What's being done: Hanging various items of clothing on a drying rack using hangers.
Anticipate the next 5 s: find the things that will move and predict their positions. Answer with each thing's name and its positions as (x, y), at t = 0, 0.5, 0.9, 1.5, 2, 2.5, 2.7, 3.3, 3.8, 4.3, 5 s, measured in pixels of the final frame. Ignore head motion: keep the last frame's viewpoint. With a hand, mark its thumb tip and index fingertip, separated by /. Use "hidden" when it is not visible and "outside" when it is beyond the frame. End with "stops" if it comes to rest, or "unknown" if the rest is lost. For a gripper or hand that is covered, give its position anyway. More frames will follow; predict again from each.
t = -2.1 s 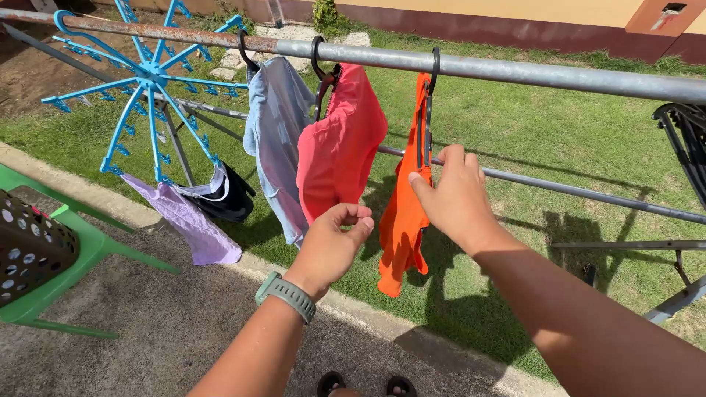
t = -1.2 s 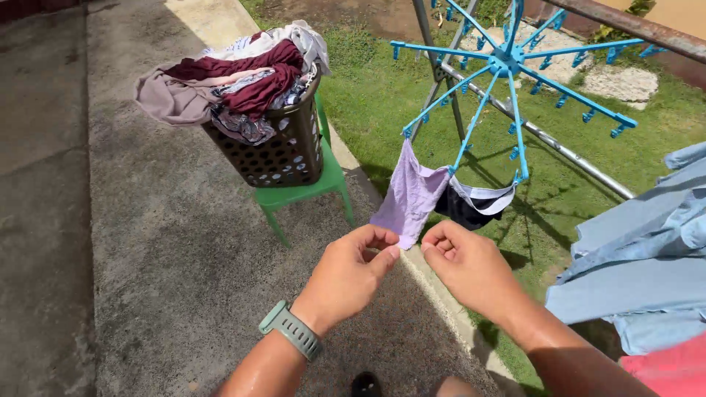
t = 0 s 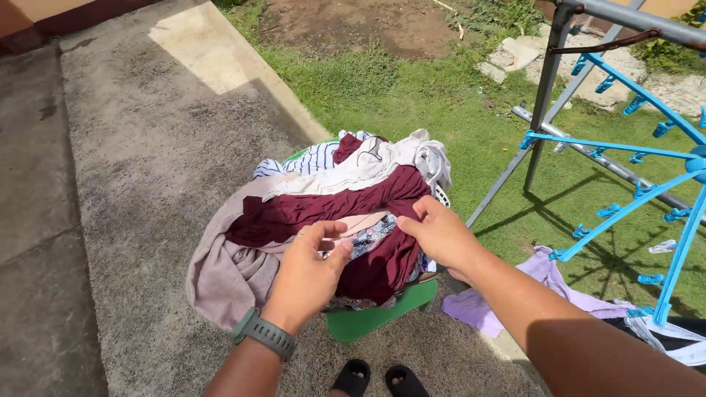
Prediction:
maroon t-shirt with yellow lettering: (359, 215) (356, 178) (318, 192) (267, 208) (310, 207) (407, 274) (476, 379) outside outside outside outside
left hand: (349, 245)/(344, 230) (323, 218)/(299, 191) (258, 179)/(276, 158) (155, 130)/(231, 131) (273, 200)/(276, 203) (308, 113)/(343, 121) (452, 234)/(444, 226) (645, 388)/(606, 375) outside outside outside
right hand: (399, 223)/(408, 224) (408, 163)/(407, 159) (408, 194)/(412, 194) (352, 201)/(344, 179) (334, 168)/(358, 96) outside outside outside outside outside outside

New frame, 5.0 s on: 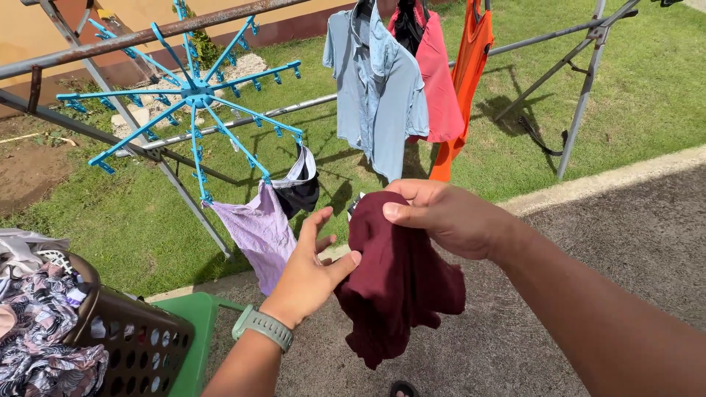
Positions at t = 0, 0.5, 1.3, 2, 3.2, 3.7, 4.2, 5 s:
maroon t-shirt with yellow lettering: (395, 270) (400, 266) (406, 232) (414, 259) (378, 230) (391, 243) (379, 270) (381, 239)
left hand: (356, 255)/(334, 215) (358, 222)/(338, 220) (347, 174)/(334, 181) (358, 238)/(352, 257) (369, 179)/(383, 184) (342, 183)/(346, 189) (387, 200)/(377, 193) (288, 232)/(283, 214)
right hand: (388, 209)/(370, 211) (411, 236)/(421, 217) (470, 181)/(466, 180) (415, 184)/(392, 190) (401, 196)/(383, 205) (413, 186)/(416, 226) (404, 196)/(421, 189) (474, 182)/(469, 183)

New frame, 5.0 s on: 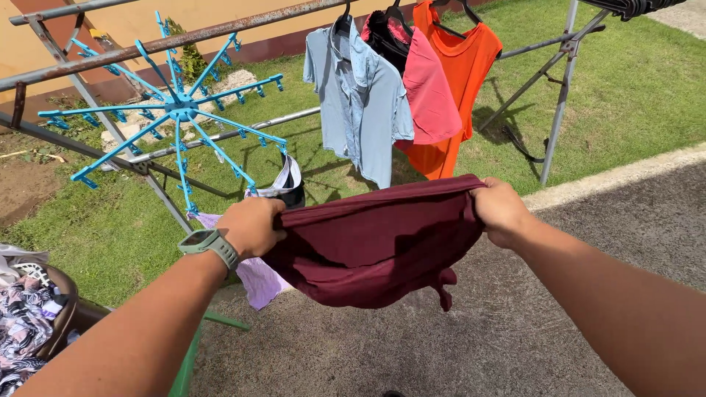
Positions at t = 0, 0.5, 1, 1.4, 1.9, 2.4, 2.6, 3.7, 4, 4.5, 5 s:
maroon t-shirt with yellow lettering: (375, 243) (381, 245) (397, 228) (399, 264) (356, 148) (398, 247) (383, 186) (399, 143) (405, 260) (392, 199) (406, 289)
left hand: (283, 234)/(279, 217) (266, 201)/(267, 202) (241, 192)/(251, 188) (266, 238)/(282, 234) (218, 156)/(229, 127) (254, 200)/(266, 200) (200, 110)/(200, 78) (194, 147)/(203, 113) (234, 266)/(249, 272) (183, 135)/(190, 114) (245, 252)/(263, 251)
right hand: (466, 187)/(461, 188) (515, 201)/(521, 192) (539, 215)/(541, 203) (524, 235)/(515, 229) (526, 122)/(504, 94) (527, 182)/(509, 184) (571, 64)/(555, 33) (591, 55)/(582, 17) (554, 266)/(544, 278) (577, 78)/(559, 49) (547, 245)/(527, 248)

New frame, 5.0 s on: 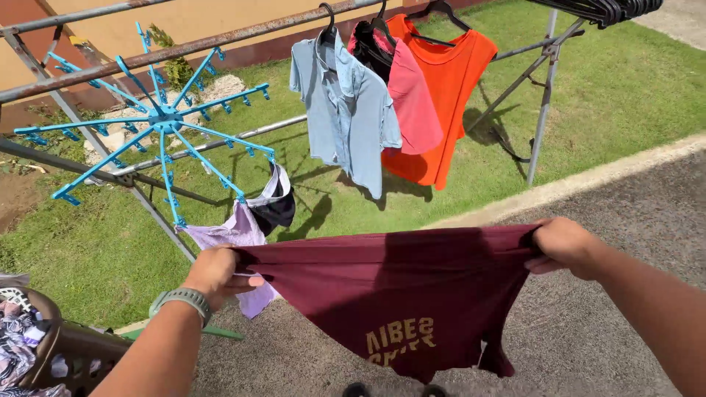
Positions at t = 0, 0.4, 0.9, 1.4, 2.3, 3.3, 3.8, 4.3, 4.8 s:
maroon t-shirt with yellow lettering: (403, 289) (393, 300) (407, 272) (428, 288) (539, 216) (517, 121) (562, 93) (559, 58) (581, 59)
left hand: (241, 255)/(259, 253) (253, 227)/(265, 228) (236, 225)/(249, 224) (272, 317)/(276, 313) (473, 203)/(460, 212) (479, 53)/(484, 65) (544, 82)/(533, 89) (522, 13)/(524, 15) (528, 5)/(520, 8)
right hand: (540, 244)/(520, 246) (513, 219)/(499, 222) (519, 276)/(520, 295) (506, 223)/(500, 226) (626, 149)/(589, 148) (532, 130)/(525, 141) (553, 35)/(544, 51) (568, 35)/(548, 48) (575, 40)/(562, 49)

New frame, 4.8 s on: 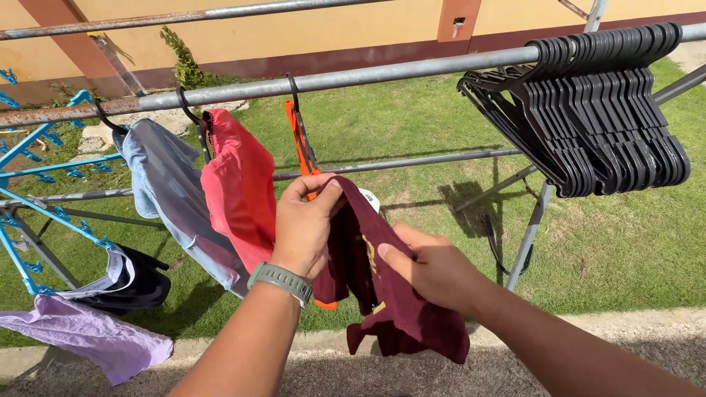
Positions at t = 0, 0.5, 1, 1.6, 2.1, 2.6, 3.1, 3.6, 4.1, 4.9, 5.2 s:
maroon t-shirt with yellow lettering: (392, 281) (402, 326) (386, 315) (383, 266) (393, 286) (375, 278) (371, 279) (357, 281) (366, 274) (388, 272) (402, 228)
black plastic hanger: hidden hidden hidden (496, 114) (487, 102) (505, 105) (407, 208) (448, 278) (417, 260) (432, 229) (444, 200)
left hand: (336, 182)/(333, 179) (372, 255)/(378, 273) (355, 268)/(357, 260) (384, 207)/(382, 218) (378, 218)/(376, 226) (370, 210)/(367, 225) (354, 203)/(356, 217) (335, 188)/(339, 204) (367, 200)/(364, 217) (405, 212)/(406, 210) (384, 247)/(378, 240)
right hand: (379, 254)/(379, 250) (377, 288)/(384, 286) (408, 317)/(409, 318) (475, 173)/(481, 162) (517, 141)/(540, 124) (525, 133)/(538, 119) (410, 248)/(404, 246) (464, 301)/(442, 285) (412, 268)/(413, 287) (418, 232)/(411, 254) (433, 203)/(413, 207)

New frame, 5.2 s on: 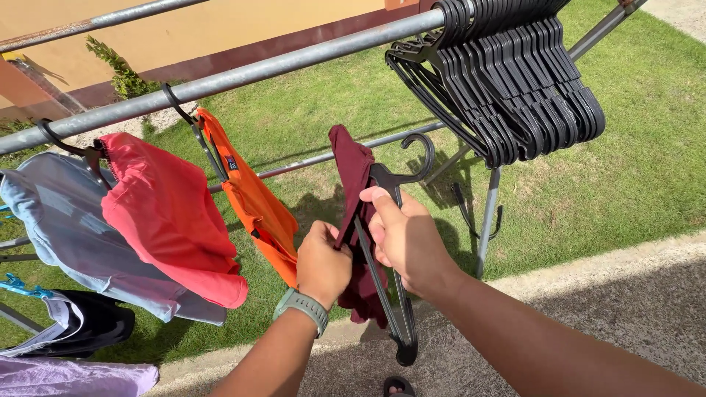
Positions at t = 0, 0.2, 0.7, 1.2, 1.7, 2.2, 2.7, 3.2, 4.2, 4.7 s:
maroon t-shirt with yellow lettering: (355, 226) (370, 192) (418, 236) (392, 228) (340, 227) (388, 294) (387, 276) (366, 224) (348, 206) (345, 239)
black plastic hanger: (386, 193) (404, 153) (460, 148) (412, 178) (391, 191) (411, 213) (386, 196) (321, 119) (317, 100) (323, 106)
left hand: (344, 246)/(337, 240) (360, 274)/(352, 263) (394, 276)/(389, 264) (391, 252)/(385, 266) (269, 139)/(264, 123) (278, 174)/(271, 168) (316, 206)/(309, 204) (413, 269)/(392, 238) (345, 257)/(342, 251) (287, 291)/(286, 279)
right hand: (374, 198)/(358, 205) (396, 151)/(384, 159) (456, 137)/(442, 148) (412, 175)/(397, 200) (405, 183)/(390, 224) (425, 218)/(446, 253) (405, 221)/(407, 217) (340, 154)/(355, 157) (326, 129)/(336, 129) (301, 174)/(309, 139)

